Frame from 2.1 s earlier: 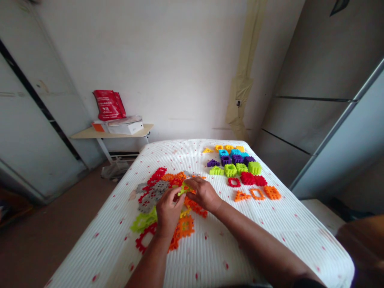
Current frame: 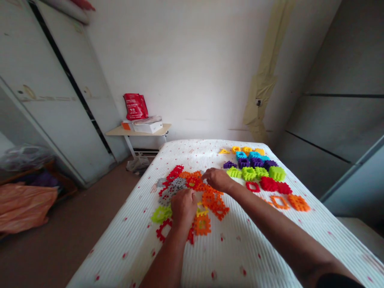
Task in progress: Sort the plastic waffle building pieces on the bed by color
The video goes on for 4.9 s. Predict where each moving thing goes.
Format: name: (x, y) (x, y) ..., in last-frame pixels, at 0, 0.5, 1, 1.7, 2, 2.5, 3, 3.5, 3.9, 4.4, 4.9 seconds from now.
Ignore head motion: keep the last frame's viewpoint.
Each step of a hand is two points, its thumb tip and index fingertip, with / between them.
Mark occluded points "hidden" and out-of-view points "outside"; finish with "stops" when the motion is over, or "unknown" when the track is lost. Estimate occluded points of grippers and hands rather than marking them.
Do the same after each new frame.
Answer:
lime green triangular waffle piece: hidden (188, 186) (186, 189) (210, 171) (233, 163) (233, 168) stops
lime green square waffle piece: (160, 214) (160, 214) (160, 214) (160, 214) (160, 214) (160, 214) (160, 214) (160, 215) (160, 215) (172, 212) (189, 205)
left hand: (192, 195)/(195, 194) (187, 199)/(190, 197) (186, 199)/(189, 197) (188, 199)/(191, 196) (189, 199)/(191, 196) (189, 199)/(192, 196) (188, 198)/(192, 195) (167, 196)/(172, 192) (160, 217)/(161, 206) (175, 214)/(176, 203) (189, 209)/(190, 200)
right hand: (209, 179)/(202, 180) (198, 183)/(196, 182) (192, 185)/(191, 185) (218, 173)/(216, 171) (241, 166)/(238, 163) (240, 169)/(237, 168) (241, 170)/(237, 168) (229, 202)/(226, 204) stops

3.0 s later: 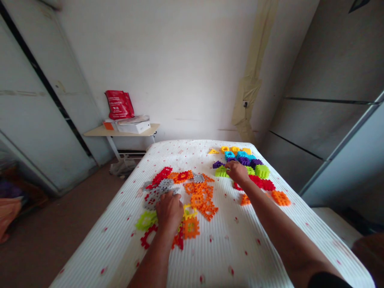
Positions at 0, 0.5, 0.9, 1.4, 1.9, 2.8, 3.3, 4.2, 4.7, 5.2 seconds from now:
lime green square frame piece: (163, 211) (163, 211) (163, 211) (163, 211) (163, 211) (185, 192) (189, 179) (195, 190) (217, 178) (238, 168)
lime green square waffle piece: (146, 220) (146, 221) (145, 222) (159, 218) (178, 209) hidden hidden hidden (163, 213) (163, 213)
left hand: (177, 201)/(180, 198) (153, 201)/(159, 196) (145, 224)/(147, 212) (162, 219)/(163, 208) (177, 213)/(179, 203) (180, 199)/(179, 197) (181, 185)/(182, 182) (189, 194)/(187, 196) (191, 194)/(191, 195) (192, 194)/(192, 197)
right hand: (229, 169)/(226, 168) (217, 202)/(215, 205) (216, 203)/(214, 205) (215, 202)/(215, 206) (215, 202)/(215, 206) (215, 202)/(215, 205) (215, 201)/(215, 204) (194, 200)/(193, 183) (217, 186)/(215, 172) (241, 173)/(235, 163)

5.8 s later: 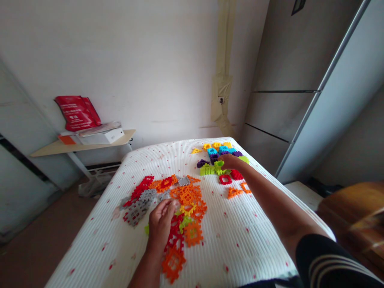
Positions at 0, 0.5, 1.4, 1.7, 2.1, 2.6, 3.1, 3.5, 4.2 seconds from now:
lime green triangular waffle piece: hidden hidden (182, 217) (181, 215) (179, 214) (171, 207) (172, 202) (177, 206) (183, 200)
left hand: (175, 202)/(176, 204) (172, 206)/(174, 207) (172, 217)/(180, 208) (175, 218)/(179, 209) (172, 216)/(175, 210) (171, 208)/(167, 208) (167, 205)/(164, 204) (168, 204)/(168, 200) (184, 212)/(182, 211)
right hand: (223, 169)/(217, 160) (216, 175)/(210, 170) (204, 202)/(205, 206) (204, 202)/(206, 206) (204, 201)/(205, 205) (205, 202)/(205, 205) (205, 201)/(205, 205) (202, 199)/(199, 200) (191, 196)/(192, 197)

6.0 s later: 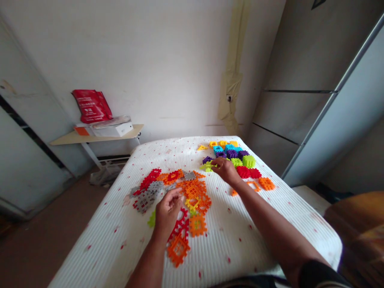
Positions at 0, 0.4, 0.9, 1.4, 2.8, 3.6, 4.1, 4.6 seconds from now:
lime green triangular waffle piece: (209, 166) (214, 161) (188, 189) (188, 193) (209, 163) (209, 165) stops
left hand: (182, 198)/(181, 191) (182, 198)/(182, 193) (182, 196)/(183, 202) (185, 198)/(185, 204) (185, 200)/(186, 202) (186, 200)/(186, 201) (174, 199)/(178, 196) (174, 200)/(180, 197)
right hand: (210, 166)/(209, 162) (216, 154)/(216, 149) (195, 188)/(196, 188) (189, 200)/(184, 190) (214, 169)/(205, 159) (213, 167)/(207, 163) (202, 196)/(197, 201) (195, 206)/(195, 209)

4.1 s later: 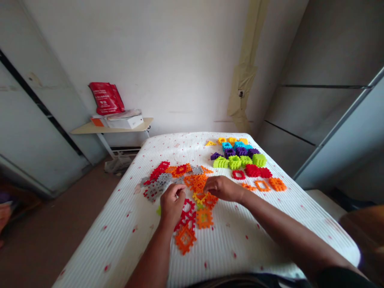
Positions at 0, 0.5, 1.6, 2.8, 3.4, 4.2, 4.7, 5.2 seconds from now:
lime green triangular waffle piece: (200, 206) (197, 201) (190, 191) (195, 186) (195, 184) (221, 159) stops
left hand: (182, 191)/(186, 188) (183, 192)/(188, 190) (186, 189)/(187, 187) (190, 192)/(192, 191) stops
right hand: (210, 190)/(204, 195) (202, 200)/(202, 202) (194, 195)/(191, 191) (197, 184)/(198, 178) (195, 188)/(194, 180) (222, 161)/(218, 155) (225, 160)/(218, 156) (226, 160)/(218, 155)

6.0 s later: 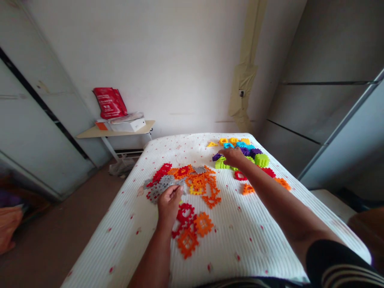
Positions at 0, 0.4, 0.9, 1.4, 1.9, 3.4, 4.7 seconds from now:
lime green square waffle piece: (164, 212) (164, 212) (168, 209) (170, 195) (215, 192) (203, 188) (207, 186)
left hand: (181, 188)/(182, 191) (163, 206)/(165, 202) (167, 212)/(169, 203) (167, 196)/(163, 191) (200, 192)/(200, 188) (191, 189)/(193, 186) (192, 188)/(190, 184)
right hand: (226, 162)/(219, 155) (214, 191)/(217, 194) (213, 196)/(216, 199) (214, 196)/(216, 199) (213, 193)/(209, 186) (226, 160)/(223, 156) (204, 196)/(200, 195)

